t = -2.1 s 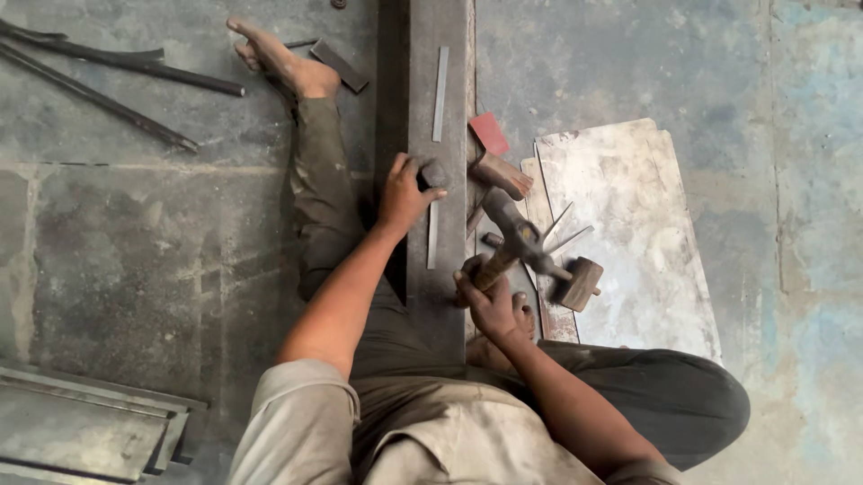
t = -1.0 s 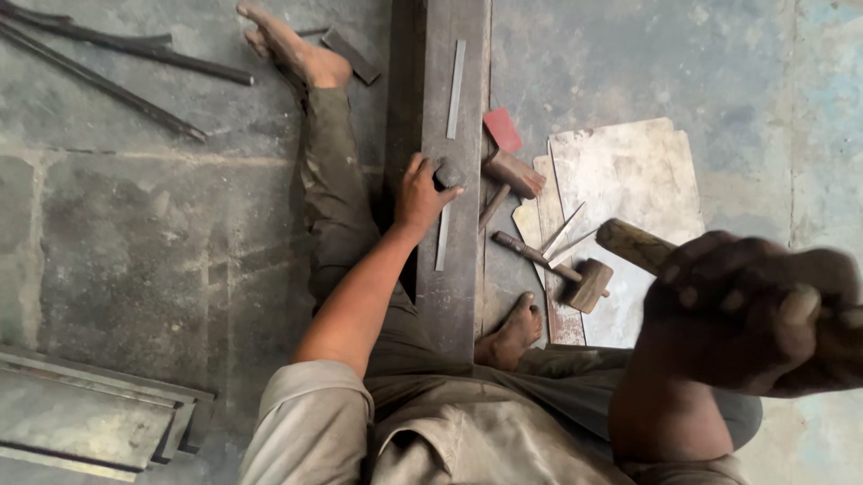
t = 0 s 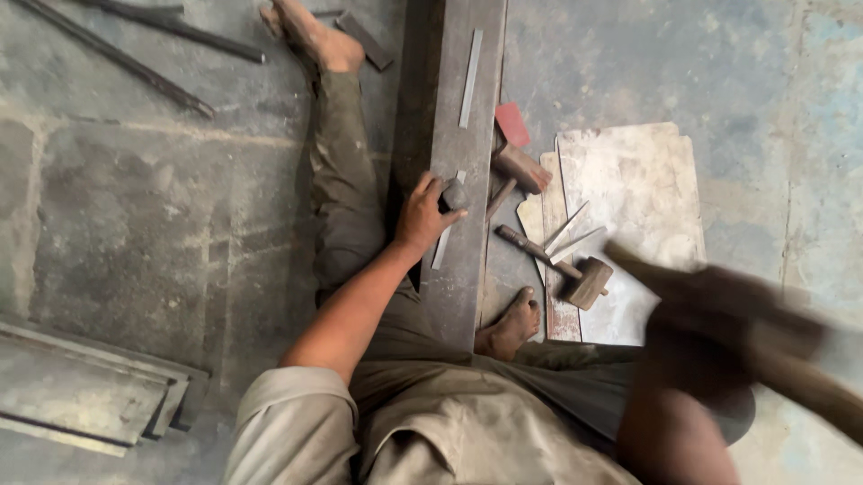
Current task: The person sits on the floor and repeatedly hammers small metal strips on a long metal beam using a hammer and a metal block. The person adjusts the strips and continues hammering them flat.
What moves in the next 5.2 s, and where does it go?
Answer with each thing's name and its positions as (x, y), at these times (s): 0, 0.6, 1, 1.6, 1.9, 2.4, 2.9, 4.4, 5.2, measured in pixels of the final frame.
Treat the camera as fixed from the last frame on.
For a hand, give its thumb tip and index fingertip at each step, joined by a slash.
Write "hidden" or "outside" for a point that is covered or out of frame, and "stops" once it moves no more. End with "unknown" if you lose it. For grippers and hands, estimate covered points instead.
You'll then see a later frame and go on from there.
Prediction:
ball-peen hammer with wooden handle: (789, 370) (850, 316) (518, 229) (497, 211) (495, 191) (491, 191) (492, 214) (564, 225) (723, 260)
small dark metal block: (453, 197) (454, 215) (452, 210) (449, 196) (447, 162) (442, 160) (451, 147) (457, 163) (460, 162)
thin metal strip: (448, 226) (457, 218) (456, 213) (456, 194) (453, 160) (448, 163) (458, 149) (459, 161) (461, 162)
left hand: (464, 215)/(442, 183) (464, 231)/(445, 197) (464, 228)/(442, 192) (451, 242)/(434, 182) (452, 209)/(428, 155) (450, 212)/(418, 155) (464, 201)/(428, 137) (467, 189)/(463, 138) (465, 187)/(462, 142)
right hand: (694, 322)/(689, 299) (720, 281)/(736, 271) (522, 281)/(530, 276) (521, 255)/(530, 253) (503, 234)/(516, 225) (489, 229)/(504, 213) (472, 214)/(471, 212) (500, 236)/(505, 235) (613, 203)/(637, 186)

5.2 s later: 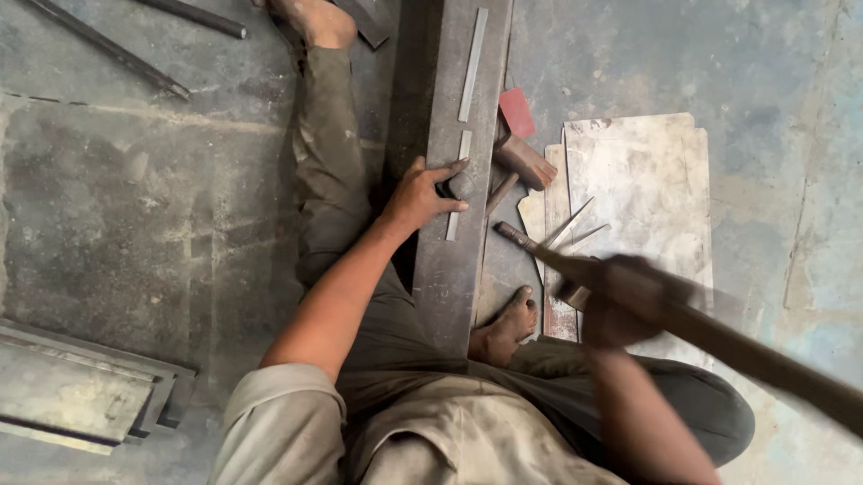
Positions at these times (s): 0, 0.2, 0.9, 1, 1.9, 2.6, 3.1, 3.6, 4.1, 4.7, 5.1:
ball-peen hammer with wooden handle: (715, 339) (528, 222) (835, 396) outside (852, 375) (665, 251) (537, 244) (833, 311) (540, 206) (534, 274) (586, 228)
small dark metal block: (457, 186) (457, 185) (456, 210) (456, 209) (451, 226) (454, 224) (458, 225) (460, 171) (467, 179) (469, 269) (469, 265)
thin metal strip: (458, 186) (459, 188) (463, 186) (463, 183) (459, 186) (459, 182) (457, 174) (458, 176) (465, 155) (452, 206) (464, 179)
left hand: (461, 212)/(461, 165) (466, 210)/(468, 159) (463, 230)/(455, 188) (468, 230)/(456, 189) (461, 242)/(447, 207) (465, 238)/(448, 206) (467, 238)/(451, 206) (473, 188)/(456, 153) (479, 198)/(461, 164) (479, 276)/(456, 246) (507, 236)/(496, 223)
right hand: (609, 262)/(636, 247) (517, 265)/(535, 241) (649, 297)/(681, 304) (769, 357)/(792, 344) (665, 295)/(685, 296) (589, 272)/(595, 270) (526, 278)/(542, 261) (643, 269)/(680, 267) (524, 249)/(542, 229) (493, 275)/(500, 285) (528, 245)/(538, 240)

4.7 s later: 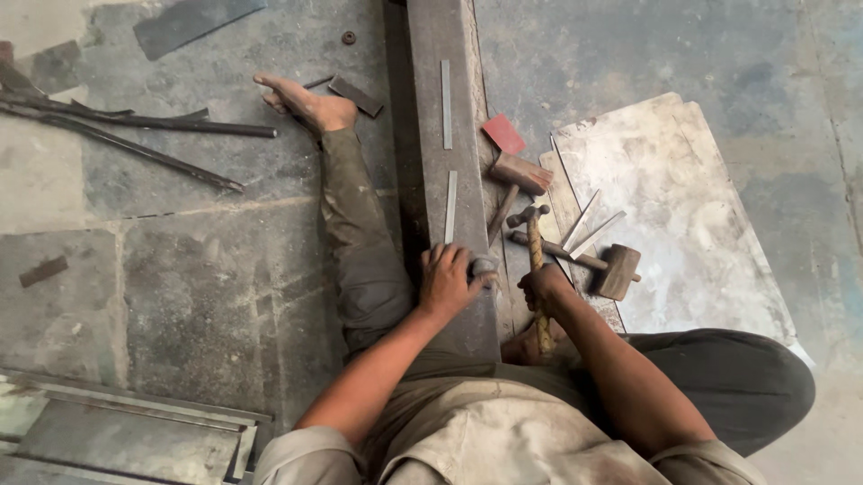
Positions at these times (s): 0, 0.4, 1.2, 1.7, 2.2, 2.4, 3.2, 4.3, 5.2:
ball-peen hammer with wooden handle: (535, 256) (548, 193) (564, 130) (519, 153) (523, 212) (508, 225) (519, 225) (519, 225) (519, 238)
small dark metal block: (483, 269) (477, 298) stops
thin metal strip: (450, 216) (459, 192) (471, 167) (469, 168) (465, 124) (464, 80) (457, 92) stops
thin metal strip: (580, 221) (580, 221) (580, 221) (580, 221) (580, 221) (580, 221) (585, 205) (437, 213) (450, 234)
left hand: (496, 276)/(470, 254) (515, 236)/(505, 229) (509, 228)/(493, 228) (497, 228)/(487, 228) (519, 176)/(509, 147) (518, 131)/(500, 91) (485, 188)/(473, 160) (445, 214)/(434, 210) (463, 239)/(442, 225)
right hand: (518, 279)/(526, 287) (532, 237)/(542, 232) (539, 191)/(549, 197) (520, 218)/(529, 196) (508, 252)/(517, 248) (498, 263)/(506, 242) (573, 225)/(576, 230) (470, 259)/(475, 240) (506, 275)/(529, 250)

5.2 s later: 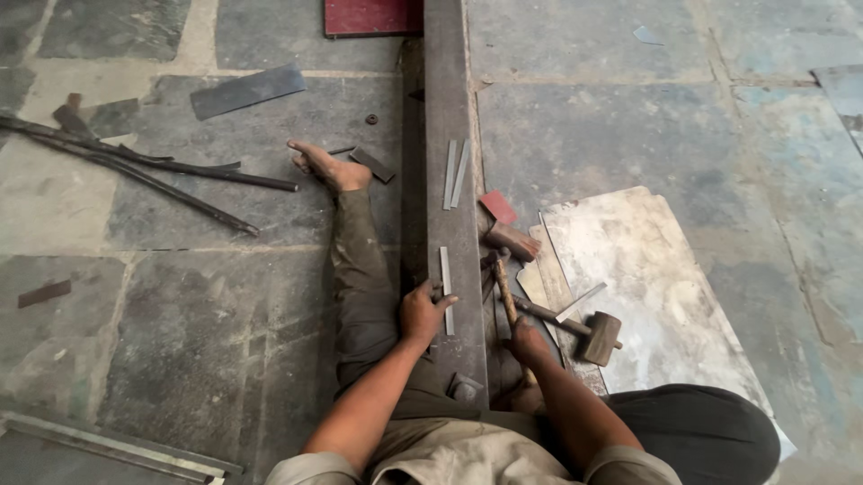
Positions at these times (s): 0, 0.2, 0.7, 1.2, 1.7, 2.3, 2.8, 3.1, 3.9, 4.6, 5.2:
ball-peen hammer with wooden handle: (508, 299) (511, 299) (527, 308) (527, 308) (513, 285) (520, 213) (529, 172) (483, 244) (739, 284) (587, 269) (561, 284)
small dark metal block: (464, 389) (464, 389) (455, 373) (459, 371) (447, 330) hidden hidden hidden (462, 387) stops
left hand: (457, 298)/(439, 284) (458, 299)/(440, 280) (460, 385)/(463, 361) (450, 399)/(472, 369) (462, 362)/(460, 359) (452, 294)/(422, 282) (450, 306)/(437, 293) (451, 304)/(438, 293) (449, 309)/(440, 311) (449, 296)/(441, 301) (450, 307)/(430, 288)
right hand: (495, 338)/(518, 316) (495, 328)/(517, 310) (520, 253)/(526, 245) (543, 242)/(560, 222) (513, 309)/(530, 309) (519, 247)/(519, 263) (506, 221)/(509, 218) (458, 269)/(469, 259) (724, 262)/(721, 258) (549, 267)/(568, 260) (523, 284)/(525, 295)

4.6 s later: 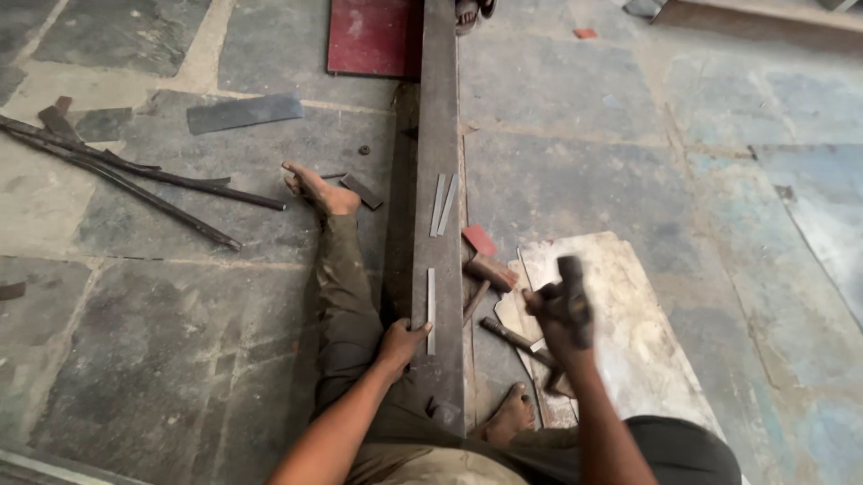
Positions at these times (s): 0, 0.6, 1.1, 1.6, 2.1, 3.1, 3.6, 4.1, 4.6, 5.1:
ball-peen hammer with wooden handle: (564, 302) (538, 318) (502, 345) (511, 347) (504, 347) (647, 282) (508, 299) (521, 318) (513, 308) (490, 391)
small dark metal block: (442, 411) (442, 411) (450, 406) (430, 357) (431, 274) (433, 272) (433, 275) (431, 274) (441, 276) (449, 252)
left hand: (430, 324)/(421, 330) (431, 336)/(412, 316) (439, 431)/(447, 404) (436, 380)/(422, 348) (441, 289)/(428, 268) (444, 292)/(426, 269) (444, 295)/(426, 270) (445, 295)/(426, 272) (450, 287)/(430, 273) (458, 259)/(433, 247)
right hand: (530, 298)/(546, 292) (502, 315)/(504, 327) (458, 333)/(459, 334) (463, 336)/(466, 337) (451, 328)/(456, 331) (541, 303)/(559, 299) (498, 339)/(508, 328) (511, 331)/(506, 326) (490, 344)/(495, 336) (454, 375)/(460, 371)

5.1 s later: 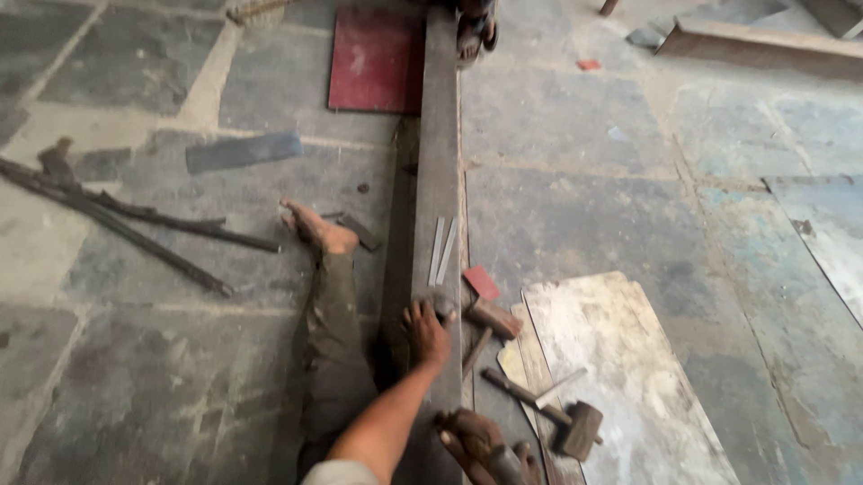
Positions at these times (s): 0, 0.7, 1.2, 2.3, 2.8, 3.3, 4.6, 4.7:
ball-peen hammer with wooden handle: (488, 455) (532, 411) (688, 399) (689, 447) (605, 355) (539, 423) (664, 382) (685, 448)
small dark metal block: (442, 309) (424, 336) (432, 332) (434, 360) (432, 359) (431, 381) (427, 391) (429, 394)
left hand: (454, 309)/(428, 296) (434, 346)/(413, 322) (444, 345)/(424, 324) (445, 375)/(421, 347) (443, 377)/(419, 350) (441, 396)/(419, 367) (439, 410)/(416, 383) (439, 410)/(417, 384)
right hand: (449, 439)/(456, 434) (494, 429)/(504, 441) (589, 403)/(608, 386) (667, 452)/(670, 433) (555, 398)/(565, 398) (523, 442)/(526, 434) (563, 401)/(571, 413) (579, 417)/(586, 426)

